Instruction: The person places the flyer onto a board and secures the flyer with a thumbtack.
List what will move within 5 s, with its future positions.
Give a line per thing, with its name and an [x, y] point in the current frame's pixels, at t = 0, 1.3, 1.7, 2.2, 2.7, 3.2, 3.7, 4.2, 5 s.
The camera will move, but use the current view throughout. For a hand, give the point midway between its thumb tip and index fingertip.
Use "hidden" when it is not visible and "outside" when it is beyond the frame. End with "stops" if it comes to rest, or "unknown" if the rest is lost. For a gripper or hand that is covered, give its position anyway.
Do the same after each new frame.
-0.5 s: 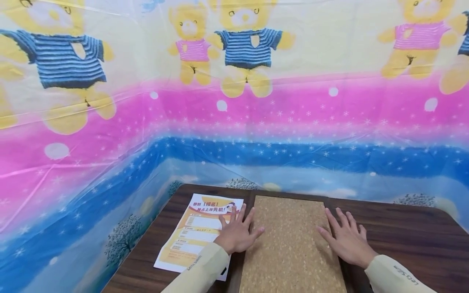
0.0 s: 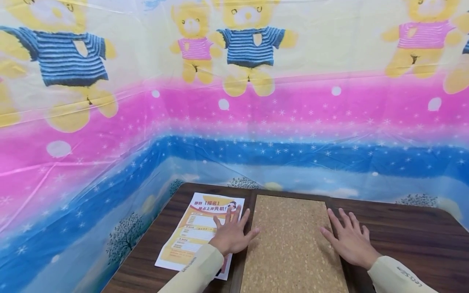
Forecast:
orange and white printed flyer: [202, 232] [202, 232] [202, 232] [202, 232] [202, 232] [202, 232] [211, 233] stops
left hand: [248, 215] [193, 222] [179, 231] [177, 238] [175, 240] [174, 242] [167, 238] [178, 243] [164, 234]

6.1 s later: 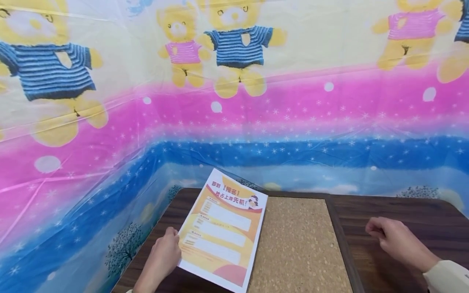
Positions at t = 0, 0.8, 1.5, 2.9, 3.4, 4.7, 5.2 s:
orange and white printed flyer: [224, 229] [259, 237] [281, 244] [292, 245] [292, 243] [293, 239] [293, 239]
small metal thumbtack: hidden hidden hidden [314, 200] [309, 202] [297, 200] [297, 201]
left hand: [175, 231] [213, 231] [233, 241] [252, 249] [254, 254] [257, 250] [258, 251]
right hand: [360, 228] [360, 227] [353, 225] [307, 201] [303, 200] [291, 198] [289, 199]

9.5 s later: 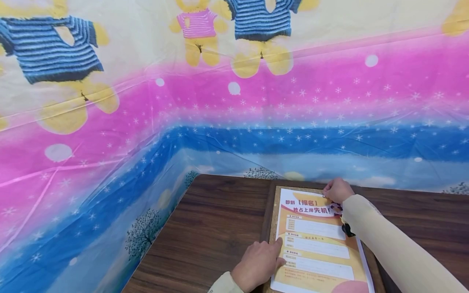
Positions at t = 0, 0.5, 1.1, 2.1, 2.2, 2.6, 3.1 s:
right hand: [315, 191] [315, 191] [315, 191] [314, 192] [314, 192] [316, 191] [325, 194]

